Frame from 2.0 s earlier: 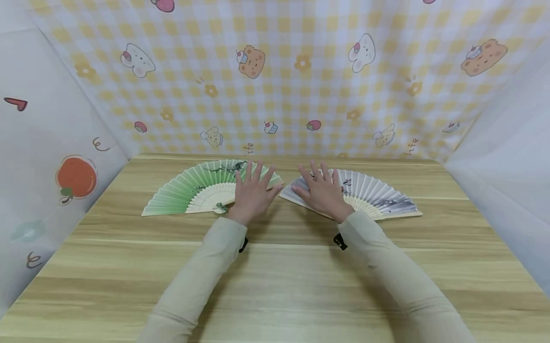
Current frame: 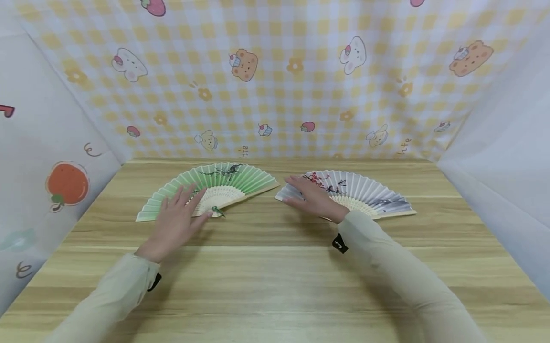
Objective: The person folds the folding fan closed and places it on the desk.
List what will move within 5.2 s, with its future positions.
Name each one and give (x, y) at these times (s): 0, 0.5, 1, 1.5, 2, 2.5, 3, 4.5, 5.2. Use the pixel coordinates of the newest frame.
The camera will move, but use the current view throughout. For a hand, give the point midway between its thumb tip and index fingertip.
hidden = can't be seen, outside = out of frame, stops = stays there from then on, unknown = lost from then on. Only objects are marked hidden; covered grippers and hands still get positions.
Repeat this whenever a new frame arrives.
left hand: (203, 201) (184, 205) (173, 202) (158, 199) (154, 202) (148, 204) (147, 208) (144, 210) (143, 212)
right hand: (282, 188) (270, 186) (267, 181) stops

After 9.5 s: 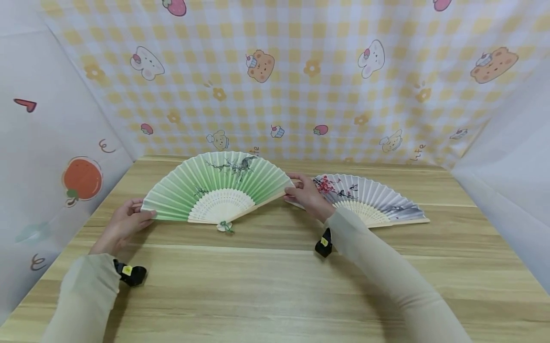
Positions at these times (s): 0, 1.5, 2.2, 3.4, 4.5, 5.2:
green folding fan: (220, 187) (248, 182) (265, 183) (288, 173) (293, 182) (295, 189)
left hand: (149, 207) (167, 195) (182, 192) (202, 186) (211, 184) (218, 183)
right hand: (282, 183) (319, 182) (340, 188) (367, 182) stops

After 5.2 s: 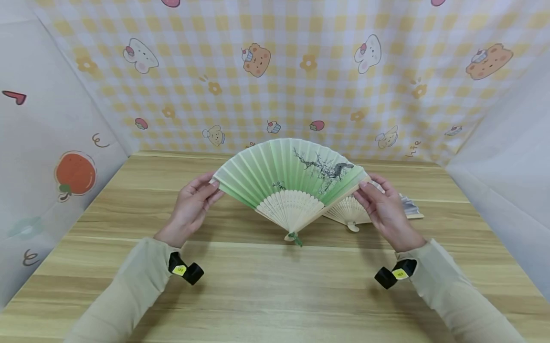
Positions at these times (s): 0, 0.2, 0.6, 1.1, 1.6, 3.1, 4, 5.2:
green folding fan: (290, 185) (290, 188) (291, 192) (292, 197) (292, 204) (290, 213) (290, 217) (291, 224)
left hand: (213, 178) (214, 180) (218, 180) (223, 182) (229, 184) (240, 183) (247, 184) (256, 187)
right hand: (362, 179) (361, 180) (358, 180) (353, 180) (349, 180) (334, 181) (326, 183) (315, 184)

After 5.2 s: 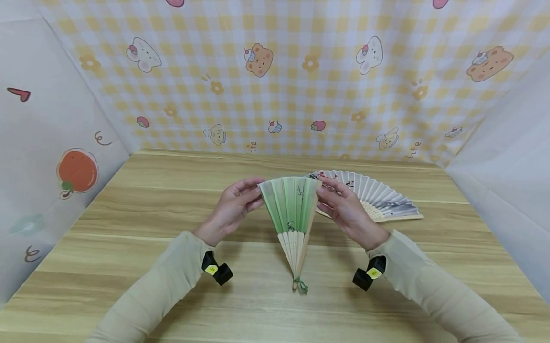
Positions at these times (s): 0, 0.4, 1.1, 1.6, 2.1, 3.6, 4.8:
green folding fan: (292, 223) (292, 225) (290, 229) (289, 230) (288, 232) (288, 236) (287, 238)
left hand: (258, 186) (260, 186) (264, 187) (266, 187) (269, 186) (274, 189) (279, 192)
right hand: (316, 183) (314, 185) (307, 186) (305, 188) (305, 188) (303, 191) (298, 193)

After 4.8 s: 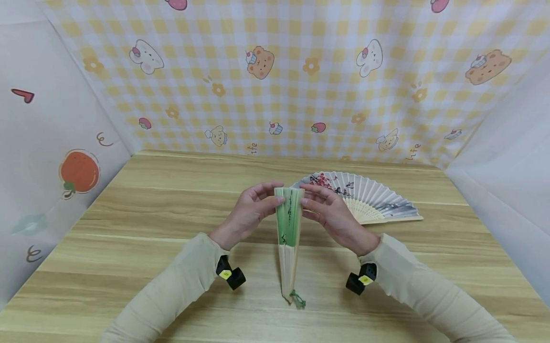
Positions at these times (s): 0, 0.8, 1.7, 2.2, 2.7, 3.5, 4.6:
green folding fan: (288, 238) (285, 239) (282, 238) (264, 229) (245, 221) (239, 218) (239, 219)
left hand: (280, 193) (280, 193) (279, 192) (262, 180) (244, 174) (236, 175) (234, 185)
right hand: (299, 193) (292, 197) (286, 194) (267, 182) (248, 176) (241, 178) (244, 186)

